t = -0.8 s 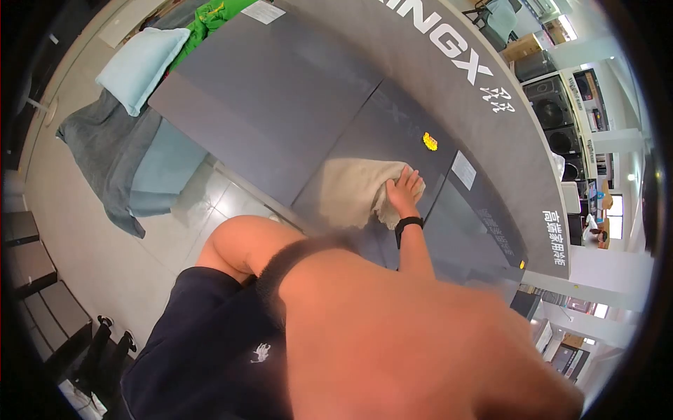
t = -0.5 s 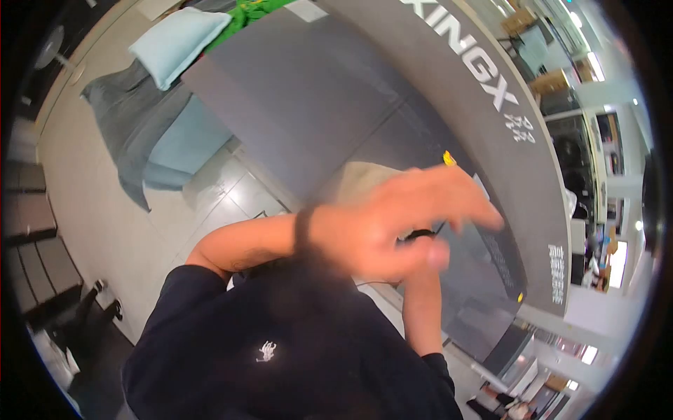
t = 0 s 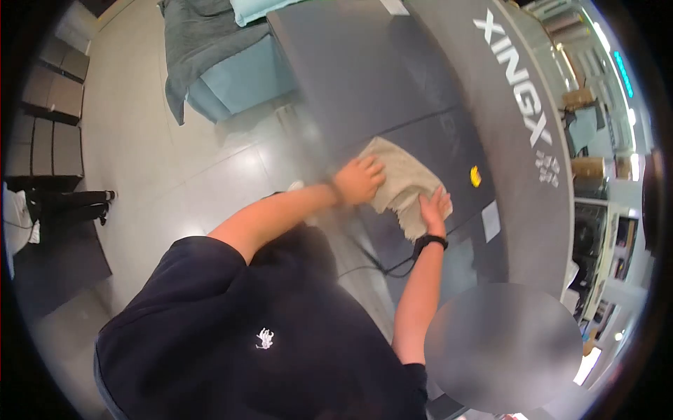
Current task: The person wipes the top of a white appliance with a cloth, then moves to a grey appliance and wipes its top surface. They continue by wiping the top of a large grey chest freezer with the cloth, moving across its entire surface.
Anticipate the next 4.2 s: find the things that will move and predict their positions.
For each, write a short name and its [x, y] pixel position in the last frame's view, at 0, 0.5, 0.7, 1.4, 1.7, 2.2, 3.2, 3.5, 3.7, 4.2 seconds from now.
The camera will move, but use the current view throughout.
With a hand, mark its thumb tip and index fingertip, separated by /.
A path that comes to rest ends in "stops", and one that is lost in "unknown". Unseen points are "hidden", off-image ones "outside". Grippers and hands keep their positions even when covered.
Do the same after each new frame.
beige cloth: [404, 185] [384, 194] [380, 185] [289, 78] [278, 55] [270, 47] [108, 96] [113, 73] [107, 55] [111, 29]
left hand: [371, 187]/[382, 175] [358, 197]/[363, 186] [353, 198]/[362, 189] [250, 96]/[254, 90] [243, 70]/[249, 65] [244, 61]/[250, 59] [100, 100]/[108, 100] [108, 76]/[114, 73] [98, 58]/[104, 56] [109, 31]/[113, 31]
right hand: [421, 195]/[440, 188] [384, 213]/[402, 206] [378, 193]/[402, 190] [307, 68]/[327, 54] [293, 43]/[313, 32] [289, 28]/[302, 22] [111, 78]/[113, 77] [116, 63]/[117, 61] [116, 48]/[117, 46] [114, 23]/[114, 21]

